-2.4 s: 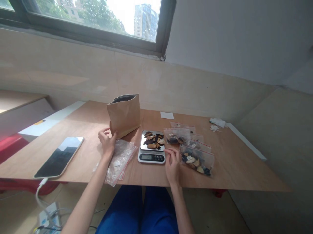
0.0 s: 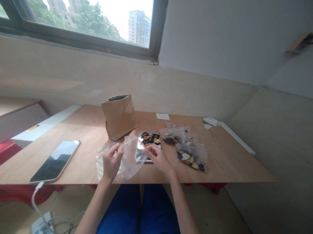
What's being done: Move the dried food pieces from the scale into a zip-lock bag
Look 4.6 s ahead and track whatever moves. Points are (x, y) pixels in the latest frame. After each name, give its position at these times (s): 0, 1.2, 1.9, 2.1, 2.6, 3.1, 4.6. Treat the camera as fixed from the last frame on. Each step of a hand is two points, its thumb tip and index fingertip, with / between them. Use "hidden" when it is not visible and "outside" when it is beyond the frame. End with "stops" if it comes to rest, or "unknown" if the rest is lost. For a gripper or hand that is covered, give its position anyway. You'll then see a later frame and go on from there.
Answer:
clear zip-lock bag: (129, 157) hidden (132, 149) (133, 149) (134, 149) (128, 143) (129, 142)
dried food pieces: (150, 139) (148, 141) (139, 136) (137, 141) (134, 145) (146, 140) (146, 138)
right hand: (147, 149)/(145, 151) (152, 139)/(150, 135) (140, 128)/(139, 135) (135, 137)/(138, 142) (134, 136)/(134, 135) (145, 144)/(151, 139) (145, 138)/(144, 134)

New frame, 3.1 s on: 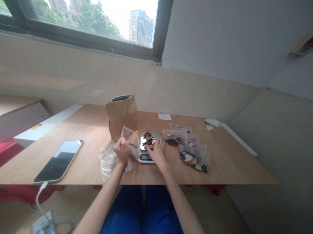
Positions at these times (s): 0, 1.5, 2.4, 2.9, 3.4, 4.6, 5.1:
dried food pieces: (149, 140) (149, 139) (149, 137) (131, 138) (130, 141) (130, 140) (128, 139)
right hand: (148, 145)/(154, 139) (148, 138)/(147, 134) (147, 138)/(148, 136) (129, 134)/(130, 128) (138, 126)/(134, 125) (132, 132)/(131, 130) (122, 150)/(133, 135)

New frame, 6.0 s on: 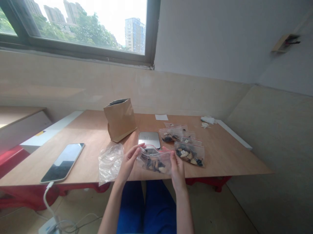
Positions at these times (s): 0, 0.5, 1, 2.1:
clear zip-lock bag: (155, 161) (153, 162) (151, 165) (149, 164)
dried food pieces: (154, 165) (150, 166) (150, 169) (146, 166)
left hand: (141, 149)/(145, 145) (135, 152)/(137, 151) (138, 155)/(140, 156) (130, 152)/(133, 154)
right hand: (173, 150)/(162, 149) (174, 153)/(165, 155) (171, 154)/(164, 153) (166, 156)/(162, 158)

